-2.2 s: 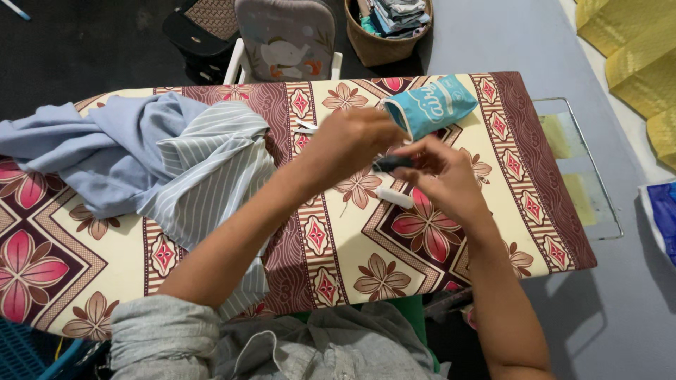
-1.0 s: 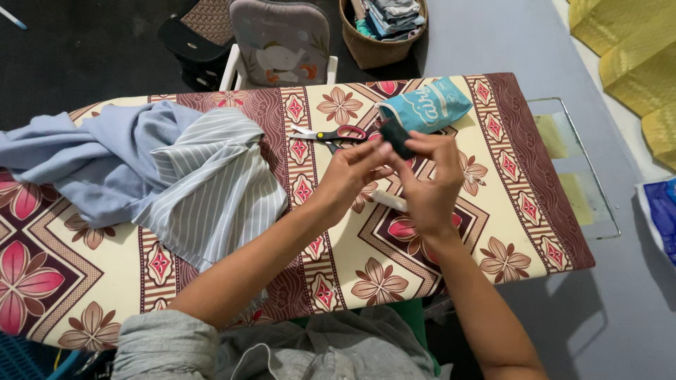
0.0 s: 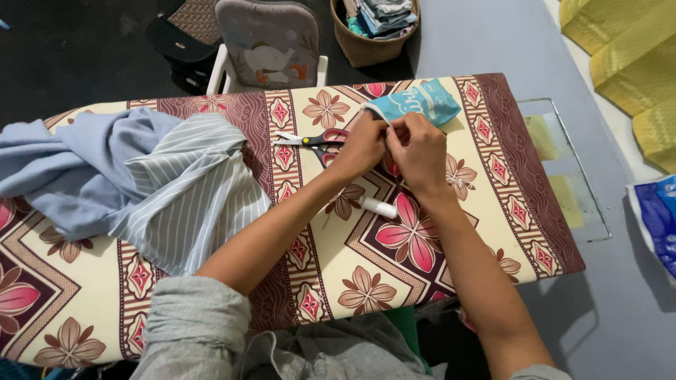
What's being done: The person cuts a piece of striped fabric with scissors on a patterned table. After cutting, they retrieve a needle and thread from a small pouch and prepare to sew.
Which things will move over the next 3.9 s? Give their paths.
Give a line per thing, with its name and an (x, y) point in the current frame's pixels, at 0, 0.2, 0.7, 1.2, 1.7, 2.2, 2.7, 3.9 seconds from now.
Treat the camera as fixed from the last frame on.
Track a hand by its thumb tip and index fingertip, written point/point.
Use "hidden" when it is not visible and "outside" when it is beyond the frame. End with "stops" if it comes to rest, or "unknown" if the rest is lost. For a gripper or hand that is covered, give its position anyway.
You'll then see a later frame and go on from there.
white thread spool: (380, 208) (380, 208) (313, 192) (374, 214) (381, 206) stops
left hand: (384, 131)/(391, 123) (384, 137)/(395, 125) (302, 197)/(312, 181) (318, 190)/(313, 185) (347, 181)/(345, 169) (350, 185)/(357, 169) (343, 170)/(351, 164) (300, 147)/(303, 139)
right hand: (389, 131)/(397, 128) (388, 132)/(395, 125) (359, 204)/(367, 189) (369, 214)/(376, 195) (378, 187)/(378, 179) (380, 161)/(379, 158) (359, 176)/(360, 168) (478, 152)/(475, 154)

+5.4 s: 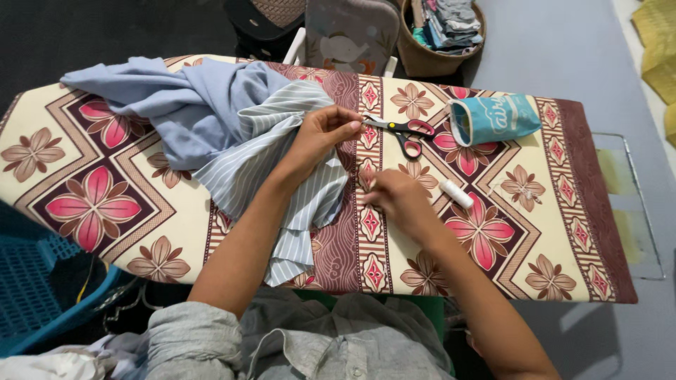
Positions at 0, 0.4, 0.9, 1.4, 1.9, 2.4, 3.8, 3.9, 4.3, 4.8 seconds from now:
left hand: (356, 124)/(359, 119) (357, 127)/(361, 121) (375, 142)/(378, 137) (393, 166)/(392, 161) (404, 169)/(399, 160) (422, 158)/(422, 145) (496, 144)/(505, 139) (495, 145)/(505, 139) (467, 134)/(478, 123) (461, 130)/(469, 120)
right hand: (371, 192)/(368, 180) (401, 181)/(400, 176) (461, 170)/(454, 158) (507, 176)/(509, 162) (466, 156)/(468, 149) (503, 155)/(501, 154) (492, 210)/(508, 167) (501, 184)/(509, 169) (485, 212)/(481, 182) (516, 184)/(547, 149)

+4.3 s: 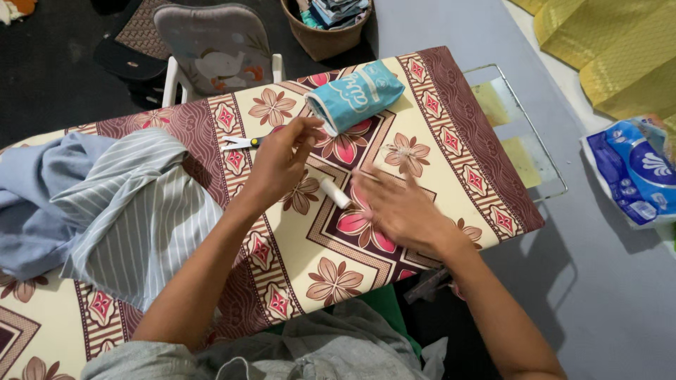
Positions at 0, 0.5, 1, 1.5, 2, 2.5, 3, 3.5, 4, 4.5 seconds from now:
white thread spool: (335, 193) (335, 193) (335, 193) (335, 193) (322, 207) (321, 199) (268, 235) stops
left hand: (313, 139)/(320, 123) (304, 138)/(310, 124) (253, 138)/(259, 121) (265, 202)/(266, 192) (244, 180)/(245, 168) (265, 184)/(269, 169) (289, 189)/(288, 174) (294, 180)/(299, 173) (279, 172)/(284, 167) (259, 171)/(263, 163)
right hand: (368, 208)/(358, 177) (388, 169)/(410, 120) (406, 146)/(395, 129) (305, 201)/(311, 185) (310, 193)/(314, 192) (311, 202)/(312, 191) (309, 178)/(307, 176) (296, 161)/(295, 153) (286, 169)/(272, 174) (295, 174)/(291, 179)

